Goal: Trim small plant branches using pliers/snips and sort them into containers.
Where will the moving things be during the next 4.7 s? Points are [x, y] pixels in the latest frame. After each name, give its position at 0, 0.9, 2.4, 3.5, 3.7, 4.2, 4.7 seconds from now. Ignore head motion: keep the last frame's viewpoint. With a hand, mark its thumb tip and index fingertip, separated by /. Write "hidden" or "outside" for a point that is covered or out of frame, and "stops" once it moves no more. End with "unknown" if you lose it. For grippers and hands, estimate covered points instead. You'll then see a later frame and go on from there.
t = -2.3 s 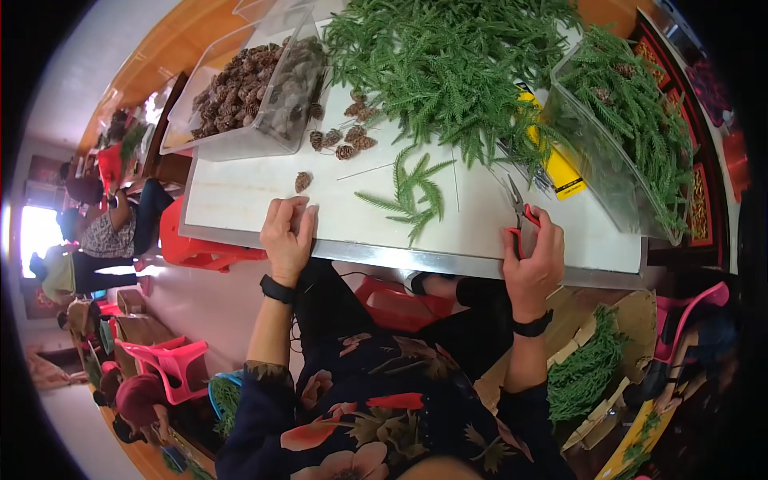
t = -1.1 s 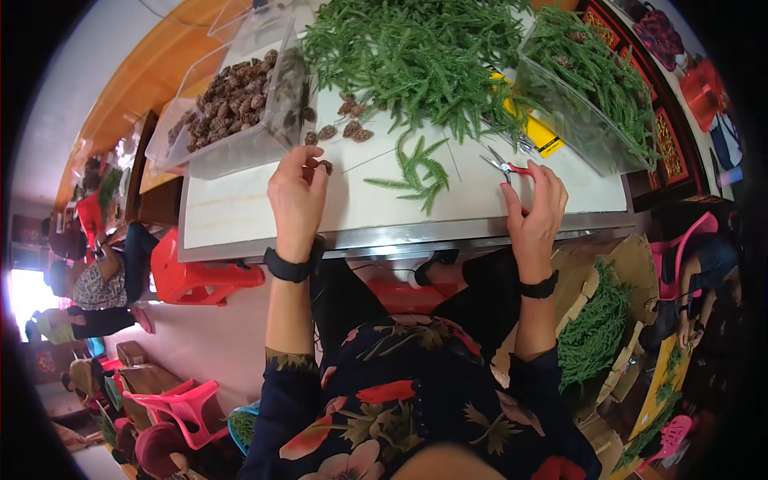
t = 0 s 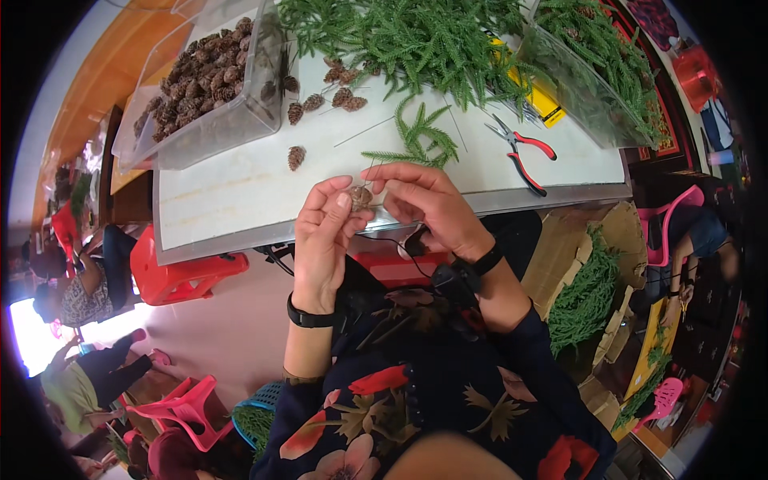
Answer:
small green pine sprig: [420, 142] [419, 138] [417, 180] [388, 182] [386, 192] [395, 184] [404, 192]
small brown pine cone: [359, 197] [473, 220] [440, 207] [407, 215] [407, 217] hidden hidden
left hand: [343, 195]/[347, 179] [403, 164]/[403, 152] [395, 179]/[394, 165] [358, 179]/[360, 161] [349, 187]/[353, 175] [375, 187]/[367, 172] [386, 194]/[388, 193]
right hand: [386, 182]/[368, 181] [483, 208]/[478, 205] [439, 197]/[441, 193] [405, 206]/[408, 202] [405, 211]/[411, 201] [413, 202]/[417, 194] [422, 206]/[428, 199]

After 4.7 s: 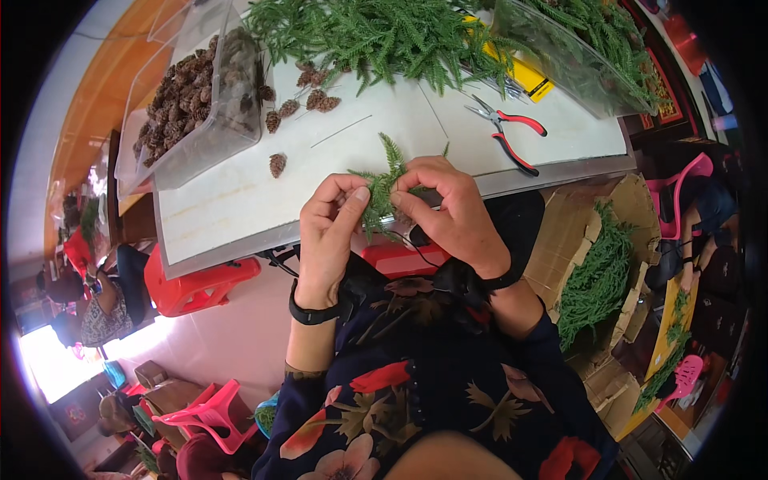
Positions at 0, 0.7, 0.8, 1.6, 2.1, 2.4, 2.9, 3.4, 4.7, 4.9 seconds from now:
small green pine sprig: [380, 187] [380, 180] [382, 178] [380, 173] [383, 175] [389, 178] [381, 186] [385, 187] [393, 218] [404, 225]
left hand: [363, 192]/[366, 190] [361, 189]/[357, 185] [366, 191]/[359, 188] [370, 192]/[361, 188] [371, 192]/[365, 191] [373, 195]/[373, 186] [363, 193]/[363, 180] [370, 195]/[369, 179] [395, 212]/[396, 198] [397, 215]/[400, 199]
right hand: [400, 200]/[406, 192] [391, 203]/[396, 201] [393, 204]/[398, 202] [397, 202]/[404, 202] [394, 199]/[404, 197] [395, 195]/[402, 193] [389, 217]/[395, 188] [392, 217]/[396, 193] [409, 225]/[412, 201] [418, 203]/[414, 185]

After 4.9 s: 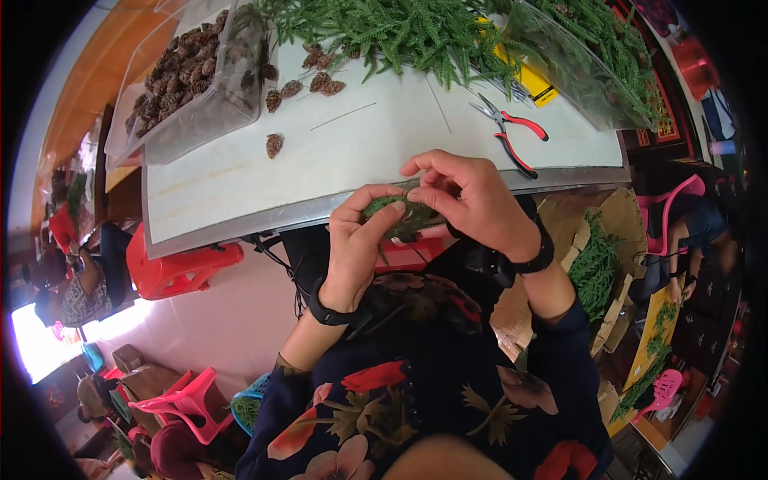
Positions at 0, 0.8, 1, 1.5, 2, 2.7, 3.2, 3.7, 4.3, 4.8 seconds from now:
red-handled needle-nose pliers: [503, 121] [503, 121] [503, 121] [503, 121] [503, 121] [503, 121] [503, 121] [503, 121] [508, 122] [449, 204]
small green pine sprig: [402, 216] [402, 236] [403, 247] [402, 267] [401, 263] [399, 237] [401, 230] [400, 225] [394, 237] [396, 266]
left hand: [396, 206]/[400, 190] [393, 210]/[402, 206] [393, 218]/[410, 209] [394, 230]/[414, 225] [398, 227]/[414, 220] [395, 217]/[401, 214] [393, 221]/[393, 215] [387, 216]/[390, 208] [377, 213]/[387, 211] [387, 233]/[404, 230]
right hand: [419, 195]/[417, 177] [427, 202]/[419, 197] [429, 209]/[415, 206] [430, 228]/[417, 226] [426, 225]/[418, 221] [424, 207]/[421, 195] [414, 212]/[421, 206] [427, 196]/[430, 182] [517, 149]/[511, 116] [467, 204]/[444, 188]

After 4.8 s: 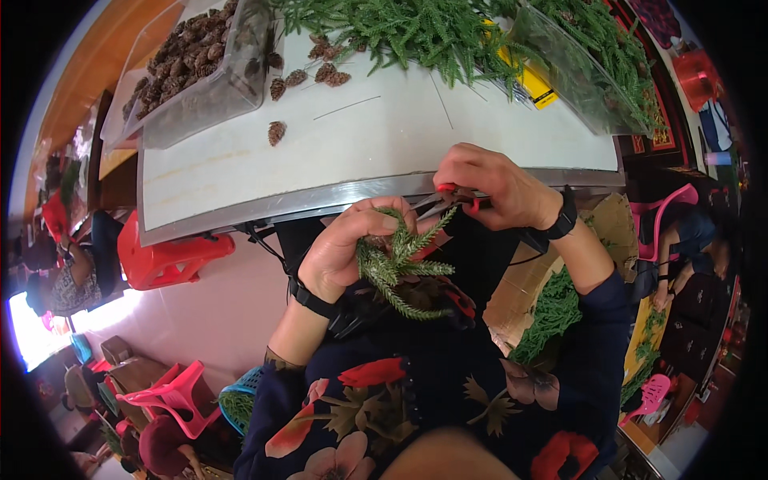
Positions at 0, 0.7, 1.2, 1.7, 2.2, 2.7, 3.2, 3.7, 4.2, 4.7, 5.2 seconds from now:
red-handled needle-nose pliers: [449, 198] [444, 208] [453, 186] [441, 196] [432, 160] [402, 212] [450, 160] [444, 203] [442, 194] [446, 185] [438, 205]
small green pine sprig: [396, 257] [397, 272] [400, 232] [397, 257] [396, 221] [397, 234] [399, 242] [403, 265] [404, 244] [400, 241] [397, 266]
left hand: [388, 223]/[405, 222] [398, 237]/[416, 232] [386, 204]/[397, 196] [396, 217]/[413, 213] [388, 207]/[393, 202] [394, 213]/[398, 207] [389, 215]/[399, 209] [400, 229]/[418, 222] [395, 214]/[406, 207] [391, 210]/[406, 207] [397, 233]/[422, 228]
right hand: [467, 199]/[445, 182] [459, 199]/[434, 193] [473, 201]/[444, 182] [457, 202]/[430, 186] [424, 182]/[419, 169] [418, 201]/[405, 194] [438, 181]/[431, 166] [456, 205]/[430, 195] [456, 201]/[434, 190] [458, 195]/[433, 178] [447, 215]/[425, 205]

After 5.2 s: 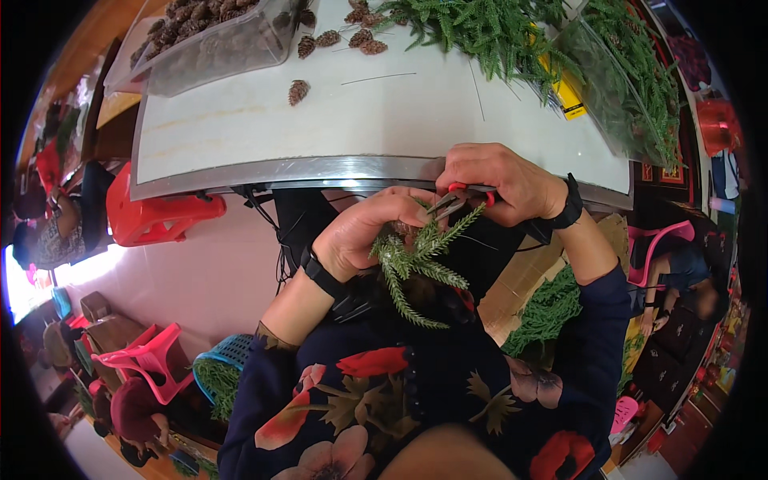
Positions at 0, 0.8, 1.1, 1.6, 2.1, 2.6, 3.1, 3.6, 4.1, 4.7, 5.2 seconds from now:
red-handled needle-nose pliers: [462, 194] [466, 174] [468, 176] [470, 179] [468, 174] [465, 169] [464, 173] [474, 169] [465, 164] [454, 176] [412, 181]
small green pine sprig: [413, 252] [419, 209] [418, 217] [421, 222] [414, 196] [415, 218] [406, 199] [406, 203] [404, 227] [380, 252] [343, 205]
left hand: [419, 217]/[443, 216] [408, 181]/[417, 178] [408, 185]/[421, 178] [414, 187]/[424, 180] [407, 179]/[410, 171] [408, 179]/[413, 175] [409, 181]/[410, 176] [406, 178]/[410, 174] [405, 190]/[413, 185] [390, 208]/[404, 205] [347, 182]/[351, 181]
right hand: [468, 206]/[448, 192] [472, 189]/[458, 170] [477, 192]/[460, 170] [475, 195]/[461, 176] [462, 193]/[465, 178] [480, 176]/[469, 160] [466, 196]/[468, 174] [485, 177]/[480, 158] [487, 165]/[466, 149] [477, 173]/[455, 160] [412, 204]/[412, 196]

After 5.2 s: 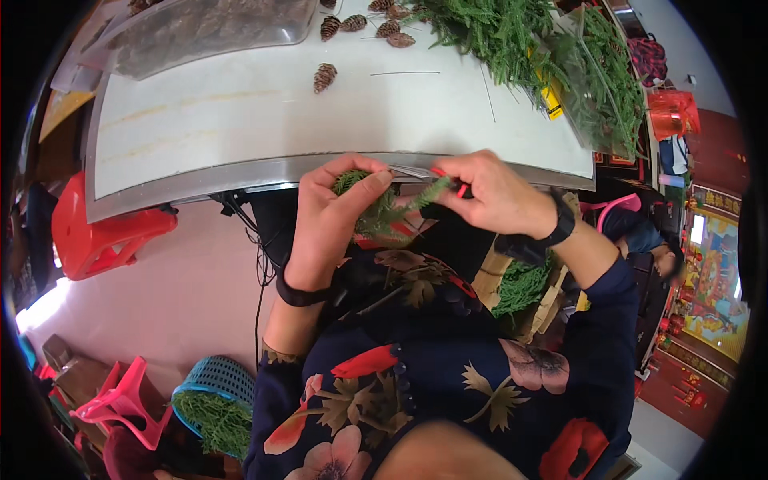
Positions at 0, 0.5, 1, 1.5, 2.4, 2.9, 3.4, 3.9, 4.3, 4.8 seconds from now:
red-handled needle-nose pliers: [439, 179] [424, 193] [476, 185] [481, 179] [502, 163] [500, 152] [436, 153] [423, 157] [418, 157] [429, 171]
small green pine sprig: [382, 206] [381, 187] [422, 238] [435, 224] [417, 171] [430, 157] [393, 154] [375, 148] [372, 150] [390, 181]
left hand: [387, 181]/[387, 180] [372, 175]/[370, 162] [415, 190]/[422, 191] [434, 184]/[438, 181] [412, 148]/[412, 141] [437, 141]/[437, 132] [393, 141]/[391, 132] [377, 141]/[380, 133] [374, 145]/[380, 132] [385, 158]/[386, 147]
right hand: [441, 201]/[440, 194] [409, 211]/[401, 218] [471, 201]/[468, 181] [479, 199]/[474, 180] [496, 194]/[468, 175] [493, 166]/[480, 163] [441, 172]/[449, 169] [424, 176]/[438, 175] [418, 176]/[435, 174] [424, 194]/[435, 177]

